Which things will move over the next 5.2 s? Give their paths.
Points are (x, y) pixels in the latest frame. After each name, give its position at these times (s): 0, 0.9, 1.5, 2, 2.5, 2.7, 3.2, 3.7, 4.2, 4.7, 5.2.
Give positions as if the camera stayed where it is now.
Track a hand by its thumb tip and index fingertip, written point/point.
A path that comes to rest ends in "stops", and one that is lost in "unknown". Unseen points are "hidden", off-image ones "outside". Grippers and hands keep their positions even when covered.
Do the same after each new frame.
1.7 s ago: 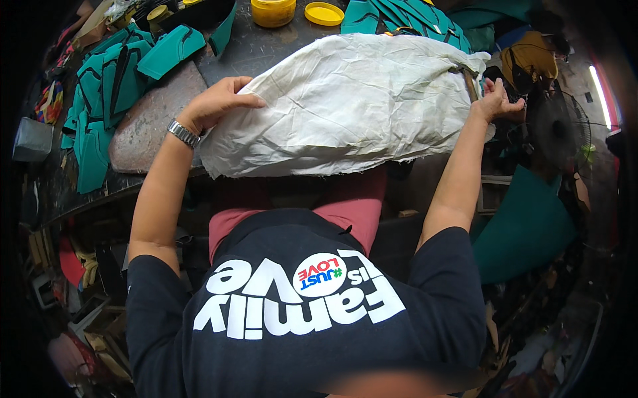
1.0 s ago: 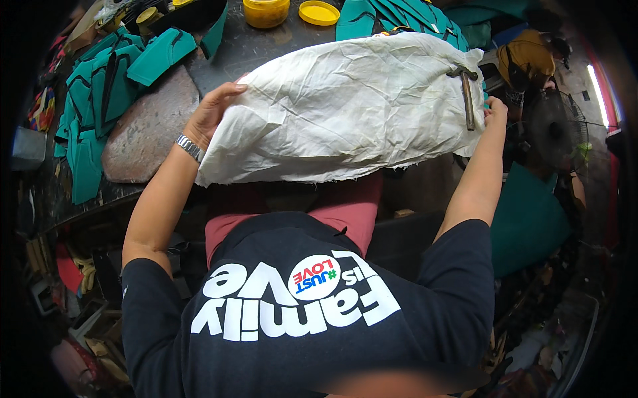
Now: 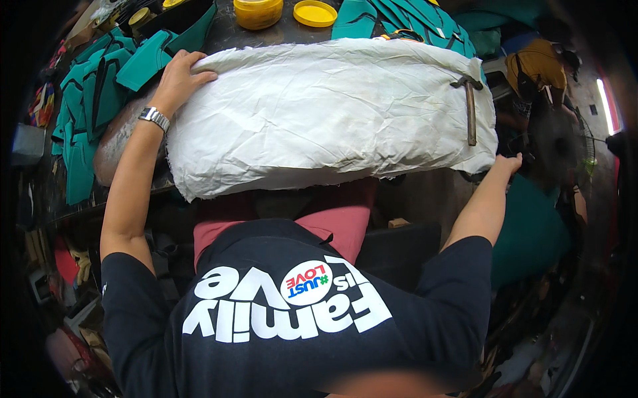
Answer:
white cloth sheet: (334, 111) (301, 111) (308, 109) (314, 115) (308, 112) (309, 111) (304, 117) (305, 116) (304, 106) (301, 113) (312, 115)
left hand: (211, 75)/(204, 57) (212, 67)/(201, 62) (207, 72)/(200, 63) (207, 73)/(199, 62) (203, 66)/(195, 59) (204, 68)/(195, 58) (203, 67)/(195, 61) (195, 65)/(191, 62) (199, 69)/(188, 70) (196, 81)/(183, 80) (193, 78)/(181, 79)
right hand: (518, 150)/(513, 162) outside (372, 25)/(339, 48) (342, 78)/(371, 53) (317, 83)/(338, 52) (316, 86)/(339, 53) (240, 99)/(270, 52) (245, 89)/(262, 53) outside (273, 18)/(291, 32) (346, 101)/(372, 71)

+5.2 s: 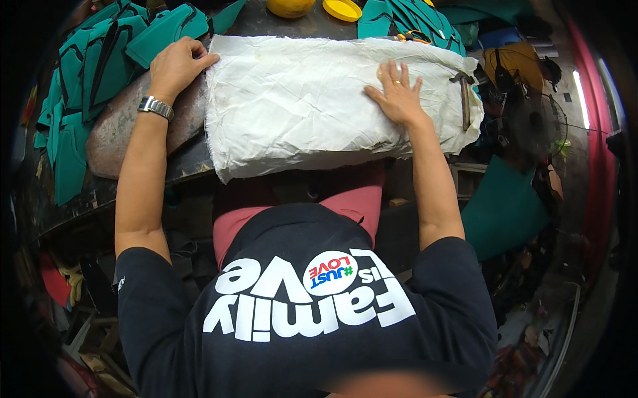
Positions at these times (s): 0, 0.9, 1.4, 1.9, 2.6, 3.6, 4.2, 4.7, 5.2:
left hand: (216, 57)/(198, 58) (219, 51)/(204, 55) (220, 49)/(203, 53) (219, 80)/(199, 72) (215, 68)/(202, 65) (214, 64)/(201, 64) (213, 62)/(200, 63) (222, 43)/(203, 45) (222, 71)/(206, 57)
right hand: (363, 90)/(384, 64) outside outside (380, 99)/(397, 81) (376, 106)/(391, 79) (372, 76)/(397, 60) (351, 70)/(373, 51) outside outside/(307, 3)

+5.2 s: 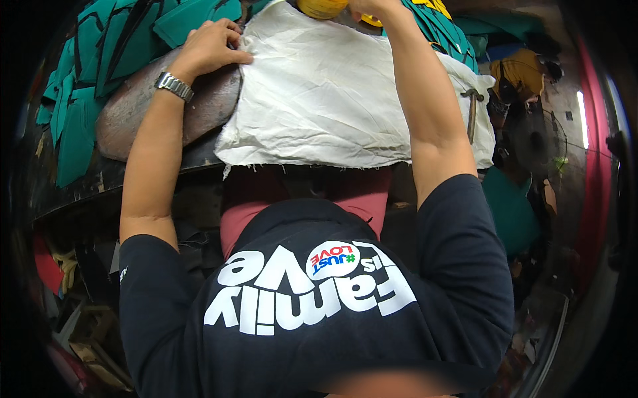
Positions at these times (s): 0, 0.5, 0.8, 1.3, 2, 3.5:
white cloth sheet: (354, 98) (363, 101) (359, 94) (357, 97) (352, 99) (369, 99)
left hand: (246, 60)/(230, 44) (247, 49)/(235, 41) (256, 38)/(241, 29) (245, 40)/(232, 29) (246, 37)/(230, 31) (216, 30)/(208, 21)
right hand: outside/(335, 3) (394, 116)/(415, 98) (374, 111)/(394, 83) unknown

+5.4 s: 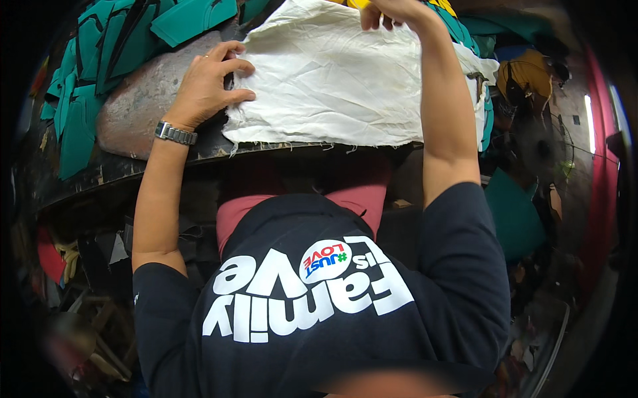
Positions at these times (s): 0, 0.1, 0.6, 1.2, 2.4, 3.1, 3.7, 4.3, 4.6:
white cloth sheet: (357, 80) (356, 78) (354, 81) (359, 79) (351, 73) (358, 87) (356, 93) (355, 74) (349, 76)
left hand: (248, 95)/(247, 71) (247, 96)/(249, 71) (246, 97)/(252, 72) (248, 96)/(257, 63) (248, 101)/(256, 70) (243, 104)/(248, 78) (239, 114)/(248, 79) (244, 110)/(249, 79) (242, 108)/(246, 83)
right hand: outside/(366, 18) (412, 31)/(384, 56) (370, 115)/(391, 83) (265, 122)/(283, 71) outside (399, 121)/(402, 106) (316, 149)/(309, 87) outside outside

